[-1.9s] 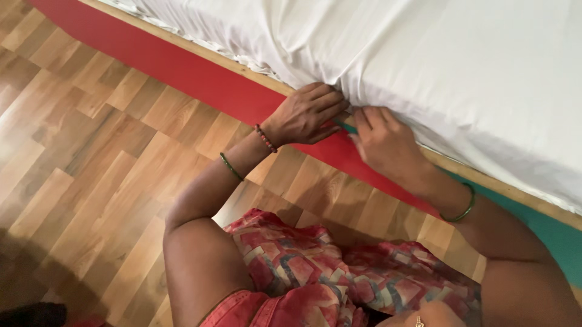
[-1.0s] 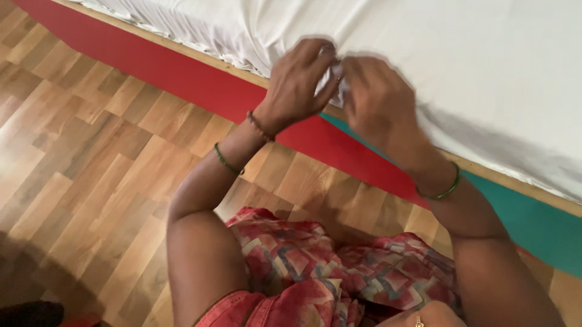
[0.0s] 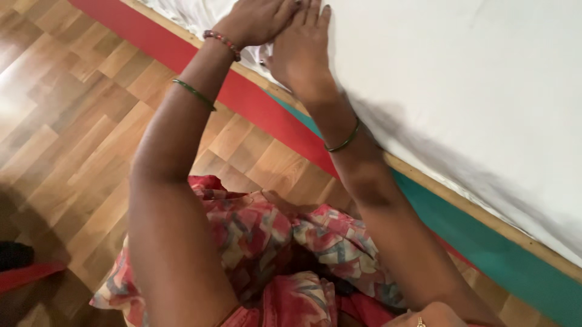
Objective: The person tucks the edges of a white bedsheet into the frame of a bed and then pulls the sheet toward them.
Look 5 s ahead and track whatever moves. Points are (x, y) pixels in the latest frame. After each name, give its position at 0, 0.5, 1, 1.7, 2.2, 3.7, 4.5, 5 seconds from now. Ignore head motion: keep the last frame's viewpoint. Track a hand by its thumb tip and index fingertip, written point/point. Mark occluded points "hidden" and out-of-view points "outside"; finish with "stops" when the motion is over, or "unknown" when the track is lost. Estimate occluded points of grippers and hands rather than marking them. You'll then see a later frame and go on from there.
white bedsheet: (441, 77) (377, 46) outside outside outside outside outside outside
left hand: (291, 14)/(290, 7) outside outside outside outside outside (175, 24)/(183, 15) (217, 52)/(219, 50)
right hand: (263, 52)/(290, 7) (264, 50)/outside (235, 33)/outside (235, 19)/outside (226, 13)/outside (202, 19)/outside (232, 53)/(225, 39) (233, 73)/(234, 49)

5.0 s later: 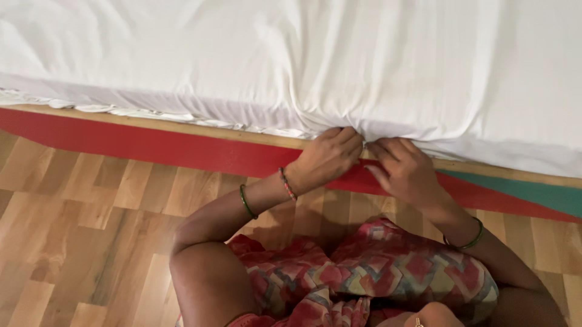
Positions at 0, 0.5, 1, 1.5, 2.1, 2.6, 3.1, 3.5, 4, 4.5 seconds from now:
white bedsheet: (346, 64) (345, 71) (353, 68) (343, 73) (325, 68) (324, 71) (318, 73) (312, 66) (311, 74) (306, 72)
left hand: (351, 155)/(351, 151) (354, 157)/(353, 149) (370, 162)/(382, 149) (375, 162)/(388, 148) (320, 165)/(325, 139) (327, 157)/(330, 143) (281, 118)/(272, 100) (272, 99)/(262, 98) (273, 129)/(264, 119) (298, 152)/(296, 141)
right hand: (373, 167)/(372, 145) (370, 169)/(373, 150) (394, 168)/(401, 151) (389, 163)/(402, 150) (345, 163)/(342, 141) (344, 162)/(343, 139) (318, 142)/(314, 133) (287, 107)/(291, 108) (295, 127)/(293, 123) (317, 150)/(315, 143)

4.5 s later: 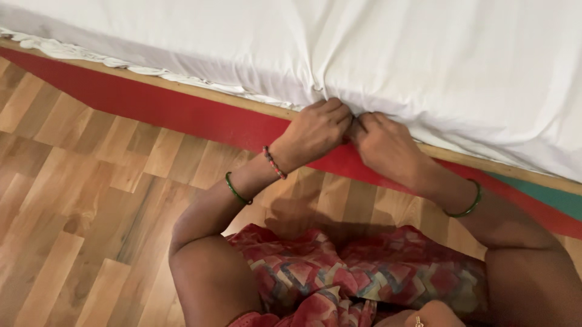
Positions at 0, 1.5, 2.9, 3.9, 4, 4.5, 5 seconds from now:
white bedsheet: (364, 55) (381, 68) (378, 65) (364, 62) (365, 62) (371, 52) (360, 55)
left hand: (342, 137)/(342, 126) (369, 138)/(365, 135) (311, 135)/(304, 121) (305, 121)/(298, 115) (303, 114)/(296, 105) (282, 71)/(273, 68) (309, 112)/(307, 102)
right hand: (361, 138)/(360, 130) (381, 146)/(385, 134) (343, 149)/(340, 121) (317, 137)/(310, 118) (317, 141)/(310, 120) (314, 93)/(304, 76) (328, 106)/(324, 95)

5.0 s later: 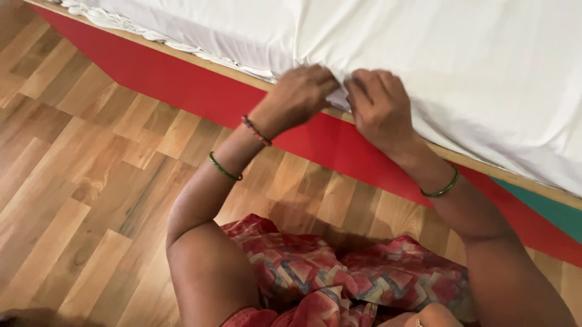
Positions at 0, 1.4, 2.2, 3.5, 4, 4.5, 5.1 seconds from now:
white bedsheet: (387, 50) (400, 61) (404, 66) (409, 65) (400, 66) (407, 62) (408, 65)
left hand: (331, 101)/(330, 91) (364, 134)/(363, 127) (380, 140)/(382, 133) (409, 153)/(434, 136) (417, 151)/(424, 143) (422, 160)/(448, 145) (439, 161)/(448, 152)
right hand: (351, 95)/(349, 83) (381, 142)/(384, 123) (398, 152)/(402, 135) (437, 159)/(442, 142) (420, 150)/(439, 144) (468, 169)/(468, 157) (448, 162)/(461, 156)

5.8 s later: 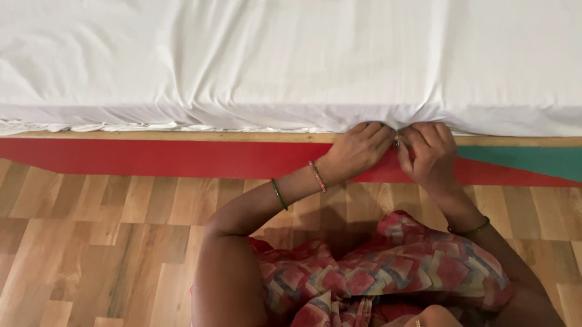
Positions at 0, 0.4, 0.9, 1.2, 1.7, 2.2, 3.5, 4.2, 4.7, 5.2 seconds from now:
white bedsheet: (309, 64) (310, 64) (313, 58) (312, 55) (314, 54) (301, 52) (300, 59) stops
left hand: (380, 147)/(388, 135) (388, 145)/(390, 139) (386, 140)/(396, 127) (379, 107)/(375, 95) (362, 117)/(360, 106) (334, 106)/(329, 98) (331, 121)/(329, 105) (311, 114)/(305, 107) (304, 105)/(297, 97) (306, 119)/(298, 111)
right hand: (403, 139)/(404, 133) (402, 134)/(407, 130) (434, 130)/(434, 127) (451, 104)/(450, 104) (432, 117)/(436, 118) (399, 99)/(401, 103) (369, 117)/(370, 110) (349, 109)/(349, 112) (332, 101)/(330, 101) (344, 117)/(348, 111)

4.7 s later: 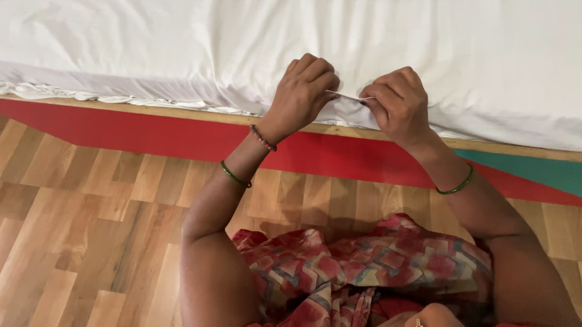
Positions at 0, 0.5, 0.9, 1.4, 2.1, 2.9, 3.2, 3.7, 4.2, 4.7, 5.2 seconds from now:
white bedsheet: (336, 47) (336, 48) (332, 55) (331, 57) (323, 61) stops
left hand: (337, 96)/(333, 87) (339, 110)/(332, 100) (342, 111)/(355, 104) (342, 134)/(352, 125) (361, 141)/(366, 127) (375, 144)/(393, 124) (385, 142)/(391, 130) (392, 154)/(400, 129) (407, 149)/(414, 135) (413, 167)/(424, 132) (436, 172)/(435, 143)
right hand: (366, 95)/(364, 94) (376, 112)/(382, 106) (387, 109)/(387, 109) (392, 131)/(393, 131) (372, 143)/(383, 129) (405, 141)/(408, 131) (397, 141)/(407, 131) (423, 142)/(419, 132) (428, 136)/(427, 132) (442, 137)/(437, 133) (451, 143)/(454, 141)

